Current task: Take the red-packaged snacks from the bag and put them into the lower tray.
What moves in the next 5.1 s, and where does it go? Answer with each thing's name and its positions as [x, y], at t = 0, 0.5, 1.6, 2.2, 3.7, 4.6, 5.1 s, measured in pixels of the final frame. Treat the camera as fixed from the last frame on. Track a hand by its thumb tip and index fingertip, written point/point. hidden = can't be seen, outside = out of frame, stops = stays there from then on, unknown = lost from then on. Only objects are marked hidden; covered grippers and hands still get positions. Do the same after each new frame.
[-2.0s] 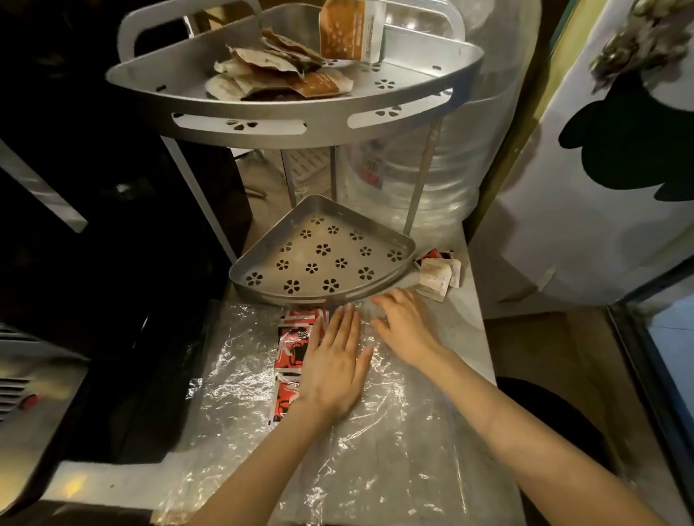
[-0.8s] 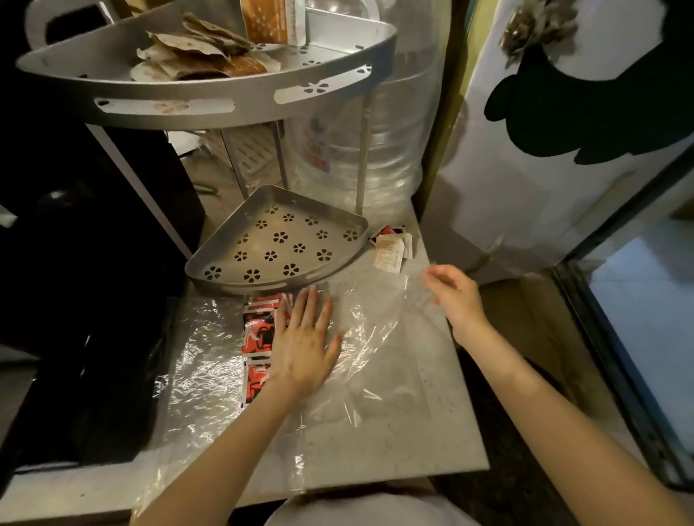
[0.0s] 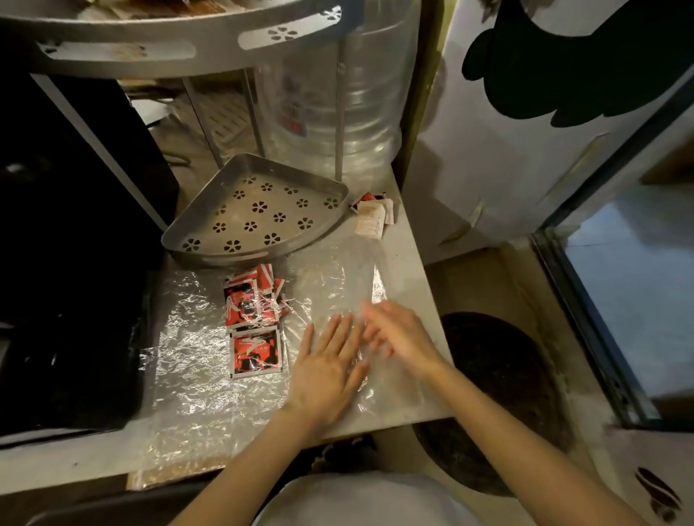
clear plastic bag: [320, 342] [333, 344] [361, 326] [354, 325] [337, 339] [327, 305] [340, 295]
large bunch of red snack packets: [254, 320] [254, 320] [254, 320] [254, 320] [262, 319] [327, 269] [347, 252]
left hand: [368, 356]/[362, 312] [368, 361]/[363, 320] [362, 352]/[361, 318] [358, 360]/[358, 318] [266, 348]/[233, 350] [296, 281]/[298, 265] [261, 250]/[287, 255]
right hand: [360, 299]/[361, 322] [409, 326]/[408, 338] [460, 271]/[455, 267] [451, 268]/[446, 271] [254, 324]/[245, 271] [329, 261]/[330, 266] [355, 246]/[355, 246]

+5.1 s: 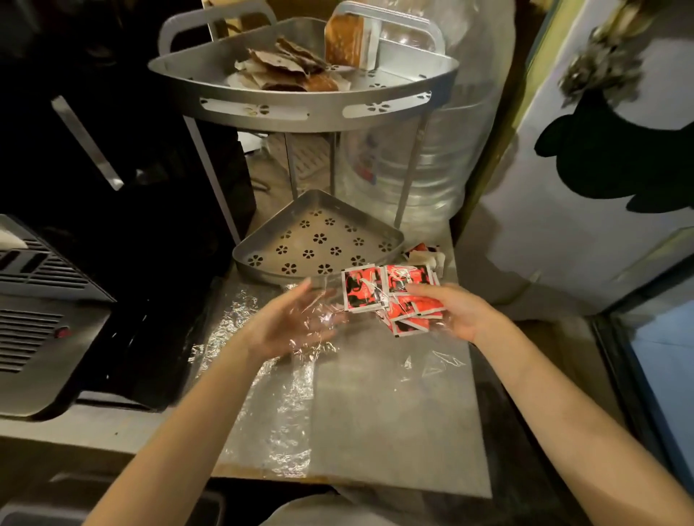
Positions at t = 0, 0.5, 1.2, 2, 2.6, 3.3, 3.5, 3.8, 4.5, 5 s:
clear plastic bag: [380, 336] [365, 308] [321, 145] [330, 220] [322, 228] [322, 219] [329, 211] [327, 192] [327, 208] [324, 219]
large bunch of red snack packets: [393, 296] [366, 267] [343, 112] [335, 211] [334, 234] [345, 224] [349, 219] [344, 208] [336, 237] [336, 241]
left hand: [318, 279]/[338, 288] [349, 273]/[342, 270] [325, 134]/[314, 85] [318, 218]/[312, 205] [295, 231]/[293, 219] [279, 233]/[278, 225] [278, 220]/[276, 209] [267, 191]/[267, 186] [283, 238]/[273, 210] [275, 223]/[274, 224]
right hand: [402, 293]/[402, 293] [372, 271]/[369, 263] [359, 157]/[346, 112] [347, 226]/[347, 197] [366, 242]/[364, 224] [380, 208]/[375, 202] [388, 195]/[383, 186] [400, 182]/[396, 172] [395, 207]/[396, 182] [381, 235]/[373, 219]

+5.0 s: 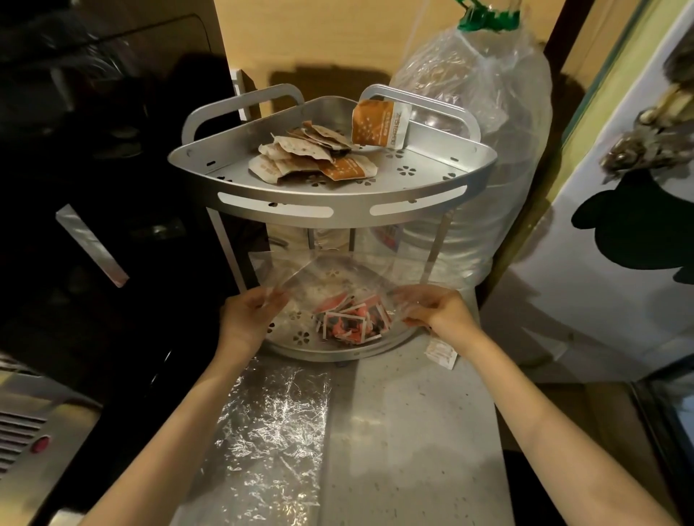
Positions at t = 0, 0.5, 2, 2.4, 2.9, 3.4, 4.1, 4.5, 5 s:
clear plastic bag: [342, 293] [340, 289] [362, 286] [446, 473] [425, 510] [414, 461] [373, 481] outside [196, 496]
large bunch of red snack packets: [354, 320] [360, 309] [333, 324] stops
left hand: [289, 295]/[288, 298] [279, 287]/[278, 300] [253, 252]/[261, 243] [312, 345]/[324, 336] [308, 398]/[322, 396] [305, 394]/[318, 390] [283, 412]/[285, 375] [242, 502]/[271, 477] [262, 483]/[254, 411]
right hand: [402, 312]/[394, 294] [407, 287]/[402, 275] [473, 232]/[475, 221] [531, 308]/[531, 311] [500, 426]/[488, 423] [510, 430]/[495, 424] [477, 413]/[475, 395] [441, 288]/[437, 291] [255, 350]/[243, 342]

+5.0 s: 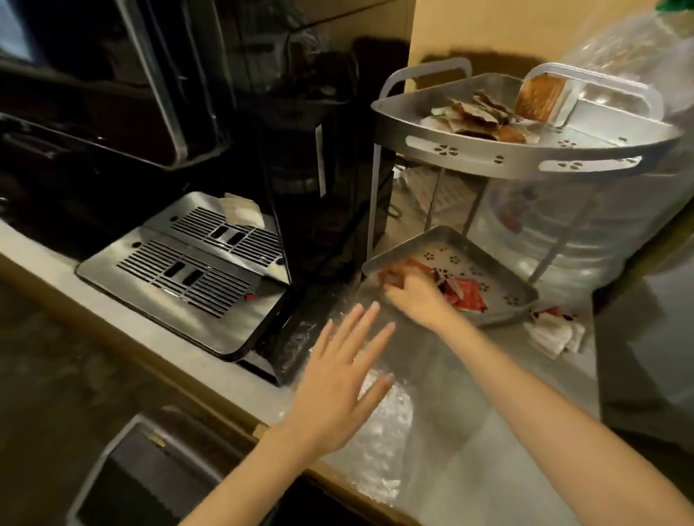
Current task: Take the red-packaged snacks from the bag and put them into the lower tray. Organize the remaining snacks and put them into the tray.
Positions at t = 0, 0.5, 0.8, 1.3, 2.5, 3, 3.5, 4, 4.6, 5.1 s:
clear plastic bag: [363, 352] [358, 374] [362, 380] [375, 378] [409, 325] stops
white and orange sachet: [549, 335] [549, 335] [549, 335] [549, 335] [553, 334] [566, 289] [605, 83] [536, 136] stops
white and orange sachet: [574, 335] [574, 335] [574, 335] [574, 335] [575, 343] [601, 291] [673, 80] [575, 141] stops
small bunch of red and black snack packets: [553, 313] [553, 313] [553, 313] [553, 313] [553, 313] [553, 313] [553, 313] [553, 313] [553, 313] [570, 324]
left hand: [396, 372]/[393, 319] [387, 365]/[384, 327] [386, 367]/[378, 327] [401, 343]/[389, 331] [543, 344]/[546, 327] [567, 288]/[574, 266] [607, 80]/[617, 45] [543, 100]/[548, 85] outside [594, 339]/[591, 308]
right hand: [383, 285]/[372, 278] [383, 312]/[370, 282] [388, 353]/[391, 341] [433, 330]/[430, 307] [580, 337]/[594, 326] [611, 278]/[610, 266] outside [603, 117]/[565, 121] outside [586, 325]/[595, 305]

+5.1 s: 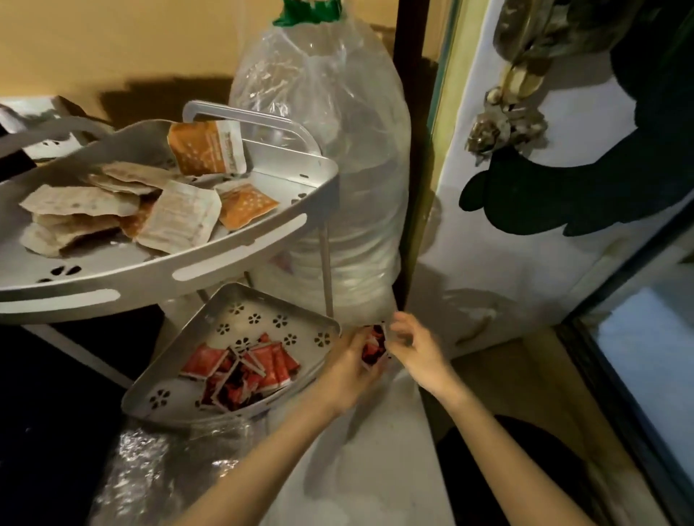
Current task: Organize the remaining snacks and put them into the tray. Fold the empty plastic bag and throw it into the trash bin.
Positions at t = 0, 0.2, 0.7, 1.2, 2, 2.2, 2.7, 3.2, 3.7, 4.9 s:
clear plastic bag: [168, 477] [168, 477] [168, 477] [168, 477] [168, 477] [168, 477] [168, 477] [168, 477] outside outside
crinkled clear plastic bag: [163, 479] [163, 479] [163, 479] [163, 479] [163, 479] [163, 479] [163, 479] [163, 479] outside outside
small bunch of red and black snack packets: [373, 345] [372, 342] [382, 345] [372, 378] [248, 339] stops
left hand: [391, 359]/[381, 323] [385, 354]/[369, 322] [379, 370]/[373, 338] [366, 382]/[362, 362] [216, 342]/[216, 331] [229, 347]/[234, 336] [218, 358]/[226, 345] [170, 498]/[160, 455] outside outside/[196, 503]
right hand: [384, 340]/[387, 312] [376, 342]/[385, 310] [374, 354]/[384, 319] [375, 354]/[367, 351] [264, 329]/[259, 324] [269, 332]/[259, 328] [259, 345]/[260, 326] [248, 458]/[269, 421] outside [331, 494]/[331, 451]

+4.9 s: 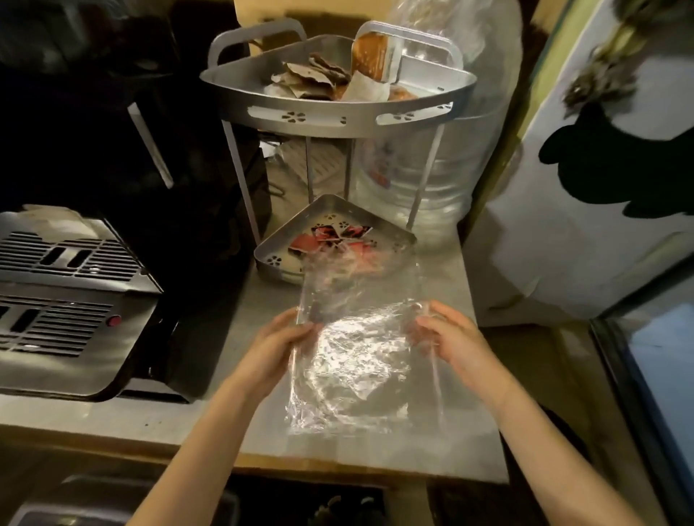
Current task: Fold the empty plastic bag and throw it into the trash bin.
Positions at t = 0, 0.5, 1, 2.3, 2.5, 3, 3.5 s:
clear plastic bag: [360, 347] [383, 320] [392, 320] [295, 389] [229, 460] outside outside
crinkled clear plastic bag: [356, 352] [383, 320] [392, 320] [296, 392] [229, 462] outside outside
left hand: [312, 330]/[315, 313] [336, 319]/[331, 284] [379, 297]/[372, 283] [274, 405]/[277, 400] [213, 456]/[210, 449] outside outside
right hand: [414, 320]/[412, 302] [424, 339]/[424, 294] [418, 320]/[411, 314] [336, 384]/[329, 371] [280, 421]/[262, 420] outside outside

